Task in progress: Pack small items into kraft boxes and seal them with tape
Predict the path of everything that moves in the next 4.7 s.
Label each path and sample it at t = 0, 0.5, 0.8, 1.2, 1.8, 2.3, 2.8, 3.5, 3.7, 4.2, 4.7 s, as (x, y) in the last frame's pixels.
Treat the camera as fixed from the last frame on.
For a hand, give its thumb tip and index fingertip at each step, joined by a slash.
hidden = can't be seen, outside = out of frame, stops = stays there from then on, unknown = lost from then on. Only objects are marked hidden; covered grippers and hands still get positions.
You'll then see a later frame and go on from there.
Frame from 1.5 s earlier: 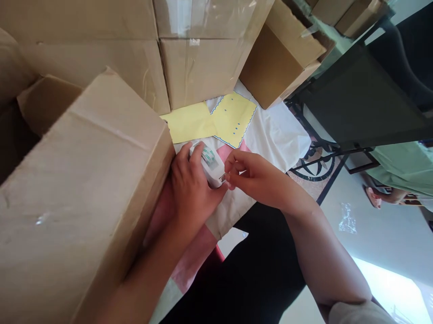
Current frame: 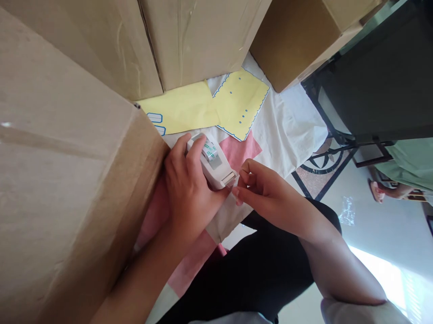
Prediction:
white tape dispenser: (214, 162) (214, 162) (214, 162) (215, 163) (216, 163) (216, 163) (215, 164) (215, 166) (217, 165) (224, 169) (230, 169)
left hand: (230, 175)/(206, 139) (229, 175)/(206, 139) (231, 175)/(207, 139) (236, 176)/(207, 140) (234, 177)/(208, 139) (235, 177)/(215, 142) (233, 175)/(212, 139) (232, 174)/(211, 139) (235, 175)/(211, 139) stops
right hand: (233, 192)/(245, 191) (234, 191)/(251, 191) (235, 189)/(257, 188) (234, 188)/(265, 192) (235, 189)/(265, 191) (235, 197)/(266, 192) (234, 191)/(262, 188) (226, 190)/(258, 186) (229, 189)/(258, 186) (231, 194)/(256, 190) (232, 192)/(232, 174)

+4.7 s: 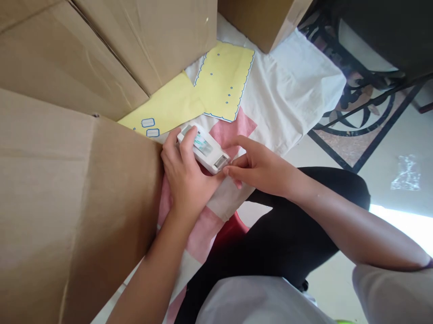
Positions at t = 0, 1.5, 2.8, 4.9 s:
kraft box with folding lid: (74, 212) (74, 212) (74, 212) (71, 186)
white tape dispenser: (206, 149) (209, 150) (204, 137) (204, 137)
right hand: (223, 172)/(223, 155) (226, 169)/(211, 148) unknown

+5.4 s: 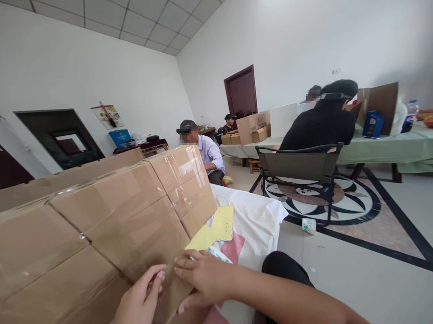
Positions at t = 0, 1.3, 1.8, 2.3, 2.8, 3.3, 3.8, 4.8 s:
kraft box with folding lid: (175, 293) (173, 316) (173, 310) (173, 309) outside outside outside outside
plain-edged yellow label sheet: (200, 239) (200, 239) (200, 239) (200, 239) (200, 239) (200, 234) (199, 228) (214, 211)
strip of clear tape: (164, 271) (165, 288) hidden hidden hidden hidden hidden outside
left hand: (158, 272)/(165, 272) (166, 283)/(144, 270) (164, 285)/(143, 273) (161, 279)/(149, 274) (133, 318)/(119, 314) outside unknown
right hand: (176, 321)/(170, 270) (183, 289)/(170, 281) (184, 288)/(171, 284) (185, 289)/(172, 285) (210, 223)/(209, 225) unknown

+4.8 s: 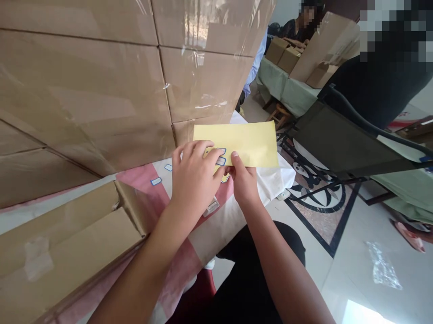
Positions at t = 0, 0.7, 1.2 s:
plain-edged yellow label sheet: (237, 145) (232, 158) (220, 167)
left hand: (219, 162)/(222, 154) (214, 150)/(216, 153) (227, 161)/(229, 161)
right hand: (233, 151)/(230, 155) (226, 149)/(225, 155) (233, 143)/(224, 183)

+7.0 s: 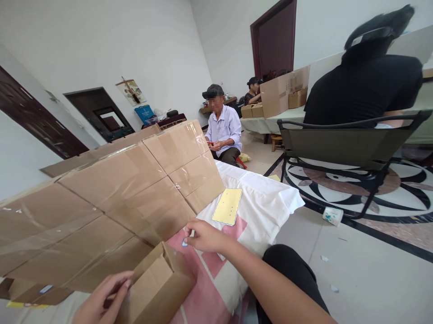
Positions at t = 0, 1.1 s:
small blue-bordered label sticker: (185, 242) (178, 254)
right hand: (186, 243)/(187, 240) (177, 259)/(179, 255)

